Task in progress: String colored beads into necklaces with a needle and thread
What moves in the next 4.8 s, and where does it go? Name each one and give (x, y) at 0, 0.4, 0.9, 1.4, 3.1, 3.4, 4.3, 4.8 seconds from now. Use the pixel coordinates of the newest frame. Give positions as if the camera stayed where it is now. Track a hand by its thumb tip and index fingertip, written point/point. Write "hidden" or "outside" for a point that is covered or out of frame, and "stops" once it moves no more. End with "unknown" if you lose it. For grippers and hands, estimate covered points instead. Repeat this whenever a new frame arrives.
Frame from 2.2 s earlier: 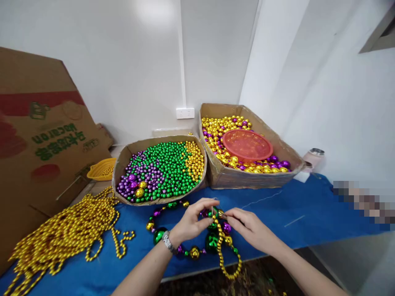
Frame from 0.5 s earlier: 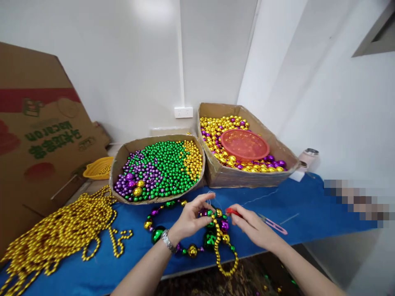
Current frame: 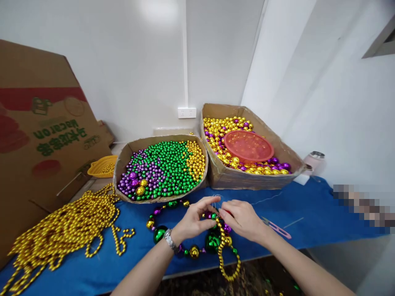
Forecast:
green, purple and gold bead necklace: (194, 243) (195, 243) (195, 243) (214, 234) hidden hidden hidden hidden
red lighter: (225, 210) (226, 213) (229, 214) (259, 242) stops
long gold bead strand: (67, 230) (67, 230) (67, 230) (67, 230) (67, 230) (67, 230) (67, 230) (68, 222)
thin white thread: (265, 199) (265, 199) (265, 199) (265, 199) (255, 224) (242, 219) (186, 240) (200, 225)
left hand: (218, 223)/(219, 199) (218, 223)/(219, 199) (220, 224)/(221, 198) (237, 177)/(232, 141) (254, 210)/(253, 197) (224, 253)/(231, 243) (142, 273)/(150, 271) (98, 236)/(102, 232)
right hand: (220, 209)/(226, 218) (219, 210)/(225, 215) (225, 215)/(230, 214) (251, 216)/(244, 212) unknown

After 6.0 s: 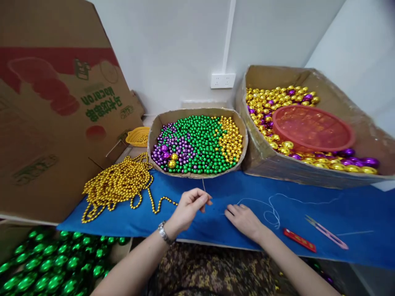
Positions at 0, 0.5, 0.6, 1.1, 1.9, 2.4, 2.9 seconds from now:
thin white thread: (268, 210) (275, 213) (277, 212) (277, 213) (260, 209) (262, 208) (263, 208)
left hand: (208, 195)/(209, 199) (226, 198)/(224, 204) (227, 200)/(226, 208) (231, 211)/(228, 218) (228, 208)/(227, 214) (228, 215)/(226, 219) (226, 210)/(229, 215)
right hand: (230, 212)/(227, 216) (229, 205)/(226, 203) (231, 202)/(227, 202) (234, 216)/(221, 206) (227, 214)/(219, 206) (230, 212)/(224, 209) (230, 213)/(224, 208)

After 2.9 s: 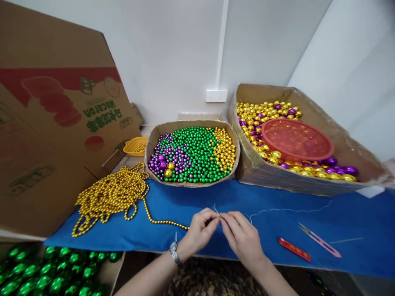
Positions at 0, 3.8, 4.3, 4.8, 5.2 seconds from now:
long gold bead strand: (113, 194) hidden (99, 204) (78, 219) (79, 214)
thin white thread: (254, 215) hidden hidden outside (306, 136)

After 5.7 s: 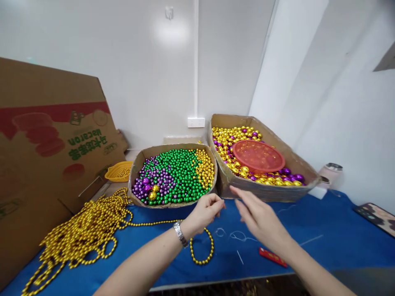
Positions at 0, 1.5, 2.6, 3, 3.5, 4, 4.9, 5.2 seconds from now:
pink thread snips: (289, 244) (289, 244) (289, 244) (289, 244) (289, 244) (289, 244) (289, 244) (276, 237)
long gold bead strand: (86, 230) (114, 219) (105, 220) (102, 221) (107, 222) (87, 222) (90, 226) (111, 218)
short gold bead strand: hidden hidden hidden hidden (217, 227) (194, 224) (235, 213) (244, 210)
thin white thread: (238, 236) (236, 224) (236, 224) (236, 224) (236, 224) (208, 227) (201, 214) (203, 222)
left hand: (225, 201)/(223, 209) (166, 259)/(167, 260) (157, 268)/(160, 270) (164, 248)/(167, 247) (172, 238)/(174, 239) (178, 244)/(176, 247) (139, 222)/(140, 226) (161, 223)/(161, 225)
right hand: (241, 200)/(233, 187) (245, 251)/(244, 256) (244, 257)/(246, 261) (243, 234)/(243, 237) (178, 243)/(179, 243) (238, 218)/(227, 218) (268, 212)/(265, 209) (274, 237)/(270, 233)

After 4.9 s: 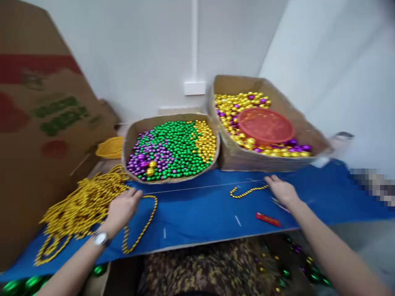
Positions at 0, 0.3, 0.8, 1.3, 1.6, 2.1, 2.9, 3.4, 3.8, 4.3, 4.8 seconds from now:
pink thread snips: (281, 206) (272, 202) (259, 197) (210, 199) (232, 194) (221, 226) (337, 247) (337, 254) (323, 251) (299, 243) (301, 235)
long gold bead strand: (83, 208) (102, 201) (90, 206) (89, 207) (90, 204) (110, 208) stops
short gold bead strand: (248, 192) (264, 191) (264, 191) (264, 191) (264, 191) (264, 191) (260, 201) (255, 199) (253, 199) (252, 199) (268, 186)
thin white thread: (204, 187) (206, 195) (202, 196) (198, 191) (214, 195) (208, 219) (287, 244) (285, 235) (281, 235) (279, 237) (274, 143)
left hand: (141, 197)/(142, 200) (163, 198)/(163, 199) (164, 196)/(165, 199) (161, 194)/(163, 195) (162, 197)/(168, 195) (204, 201)/(210, 198) (277, 239)/(274, 244) (267, 223)/(265, 228) (275, 231)/(272, 236) (284, 235)/(282, 241) (308, 104)/(305, 109)
right hand: (271, 183)/(268, 180) (274, 204)/(270, 201) (264, 200)/(256, 195) (208, 201)/(210, 198) (232, 196)/(229, 189) (225, 222)/(219, 225) (310, 242)/(298, 237) (318, 247)/(330, 264) (316, 252)/(306, 243) (291, 245)/(283, 241) unknown

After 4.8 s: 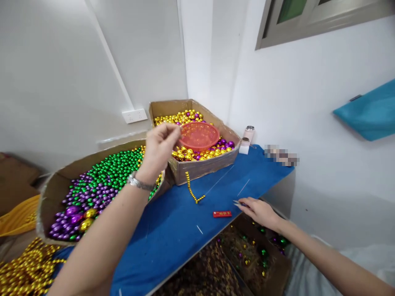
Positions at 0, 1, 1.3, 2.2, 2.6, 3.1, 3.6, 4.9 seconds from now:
pink thread snips: (234, 219) (237, 205) stops
short gold bead strand: (193, 192) (194, 189) (194, 189) (194, 189) (194, 189) (194, 189) (194, 189) (202, 186)
thin white thread: (185, 156) (179, 205) (176, 208) (175, 209) (174, 209) (175, 210) (174, 210) (187, 184)
long metal needle: (244, 187) (220, 187) (211, 187) (179, 221) (179, 221) (179, 222) (177, 224) (205, 123)
left hand: (181, 128)/(182, 131) (179, 209)/(182, 212) (175, 218)/(179, 219) (170, 225)/(174, 221) (170, 226)/(174, 222) (170, 226)/(174, 222) (170, 222)/(174, 219) (172, 218)/(174, 218)

